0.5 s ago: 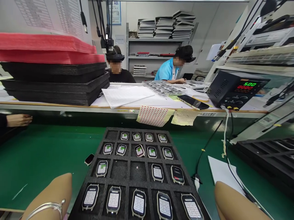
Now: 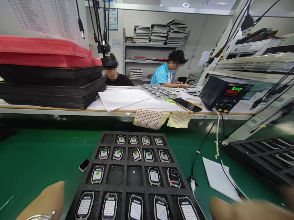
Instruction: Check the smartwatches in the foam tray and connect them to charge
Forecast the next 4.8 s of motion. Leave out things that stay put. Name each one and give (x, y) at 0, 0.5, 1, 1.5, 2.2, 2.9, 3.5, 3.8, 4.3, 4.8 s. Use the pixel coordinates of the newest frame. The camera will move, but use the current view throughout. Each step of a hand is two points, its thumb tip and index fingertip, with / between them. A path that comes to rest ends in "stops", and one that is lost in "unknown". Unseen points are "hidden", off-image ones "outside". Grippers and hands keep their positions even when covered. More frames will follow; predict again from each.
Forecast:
silver smartwatch: hidden (96, 148) (127, 158) (122, 157) (124, 157) (123, 157) (123, 156) (120, 156) (119, 156) (118, 175)
silver smartwatch: hidden (142, 151) (147, 154) (145, 155) (145, 156) (144, 157) (145, 158) (142, 157) (141, 155) (135, 175)

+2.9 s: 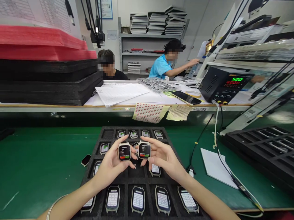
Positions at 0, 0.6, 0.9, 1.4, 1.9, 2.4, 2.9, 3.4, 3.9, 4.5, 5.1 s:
silver smartwatch: (124, 152) (124, 151) (122, 151) (121, 151) (120, 168) (118, 172) stops
silver smartwatch: (145, 150) (146, 152) (143, 151) (142, 149) (137, 168) stops
silver smartwatch: (155, 169) (155, 169) (155, 169) (155, 169) (155, 169) (155, 169) (156, 171) (147, 152) (128, 147) (130, 149) (135, 152)
silver smartwatch: (173, 168) (173, 168) (173, 168) (173, 168) (173, 168) (173, 168) (172, 170) (172, 159) (146, 146) (145, 153) (153, 155)
left hand: (132, 158)/(129, 135) (131, 153)/(131, 136) (130, 150)/(129, 136) (133, 161)/(126, 133) (121, 173)/(124, 159) (154, 176)/(151, 167) (154, 176)/(156, 168) (151, 164)/(149, 144) (135, 157)/(133, 140) (131, 152)/(134, 140) (138, 150)/(141, 142)
right hand: (147, 158)/(141, 136) (146, 149)/(141, 140) (143, 161)/(139, 138) (140, 159)/(138, 137) (151, 171)/(143, 159) (177, 177)/(173, 166) (177, 179)/(175, 167) (177, 171)/(170, 153) (149, 158)/(140, 138) (147, 160)/(142, 140) (155, 149)/(147, 144)

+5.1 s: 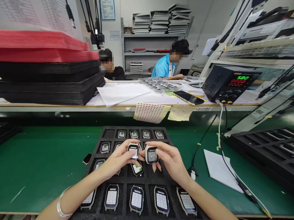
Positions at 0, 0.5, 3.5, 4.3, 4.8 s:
silver smartwatch: (152, 155) (151, 155) (151, 148) (154, 149) (152, 152)
right hand: (154, 148)/(146, 143) (152, 152)/(146, 144) (152, 154)/(150, 134) (154, 152)/(151, 138) (154, 155)/(150, 139)

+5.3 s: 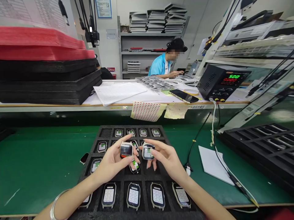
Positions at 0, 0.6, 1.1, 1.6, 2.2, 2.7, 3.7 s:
silver smartwatch: (126, 150) (127, 152) (132, 157) (156, 170) (149, 167) stops
silver smartwatch: (148, 152) (145, 153) (152, 156) (166, 167) stops
silver smartwatch: (158, 195) (158, 195) (158, 195) (158, 195) (158, 195) (158, 198) (130, 153)
silver smartwatch: (181, 194) (181, 194) (181, 194) (181, 194) (181, 194) (179, 199) (154, 149)
left hand: (135, 156)/(133, 134) (135, 159)/(135, 137) (142, 169)/(134, 136) (161, 181)/(160, 166) (154, 202)/(154, 193) (156, 208)/(157, 189) (133, 163)/(137, 141)
right hand: (150, 151)/(144, 140) (145, 161)/(140, 142) (151, 165)/(148, 144) (172, 174)/(164, 162) (186, 208)/(179, 194) (185, 210)/(173, 195) (152, 161)/(148, 141)

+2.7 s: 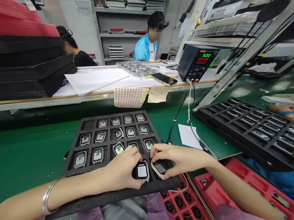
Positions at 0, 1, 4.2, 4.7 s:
silver smartwatch: (142, 171) (111, 138) hidden hidden
silver smartwatch: (159, 168) (134, 130) hidden (157, 124)
left hand: (141, 179)/(141, 165) (115, 146)/(119, 126) unknown
right hand: (164, 175)/(154, 166) (132, 141)/(129, 123) unknown

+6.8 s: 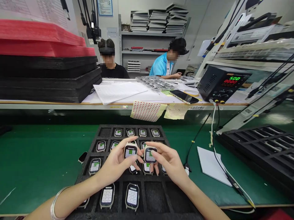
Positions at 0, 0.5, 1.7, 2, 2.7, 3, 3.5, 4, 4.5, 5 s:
silver smartwatch: (130, 152) (130, 151) (154, 195) stops
silver smartwatch: (151, 154) (150, 154) (178, 195) hidden hidden hidden (176, 195) stops
silver smartwatch: (107, 196) (107, 196) (107, 196) (107, 196) (104, 197) (114, 173) (117, 135) (121, 140) (126, 143) (125, 144)
silver smartwatch: (132, 196) (132, 196) (132, 196) (132, 196) (131, 196) (128, 198) (138, 157) (143, 142) (145, 145) (145, 147)
left hand: (138, 154)/(139, 137) (139, 159)/(135, 133) (124, 196)/(132, 181) (99, 198)/(108, 185) (104, 201)/(112, 185) (115, 182)/(121, 163) (127, 144)/(123, 128) (123, 148)/(126, 132) (129, 144)/(131, 135) (128, 147)/(131, 135)
right hand: (151, 152)/(145, 143) (150, 161)/(147, 141) (168, 197)/(162, 187) (164, 186)/(165, 187) (136, 209)/(138, 193) (135, 206)/(132, 188) (140, 173)/(133, 150) (140, 148)/(140, 133) (143, 141)/(139, 134) (144, 146)/(140, 133)

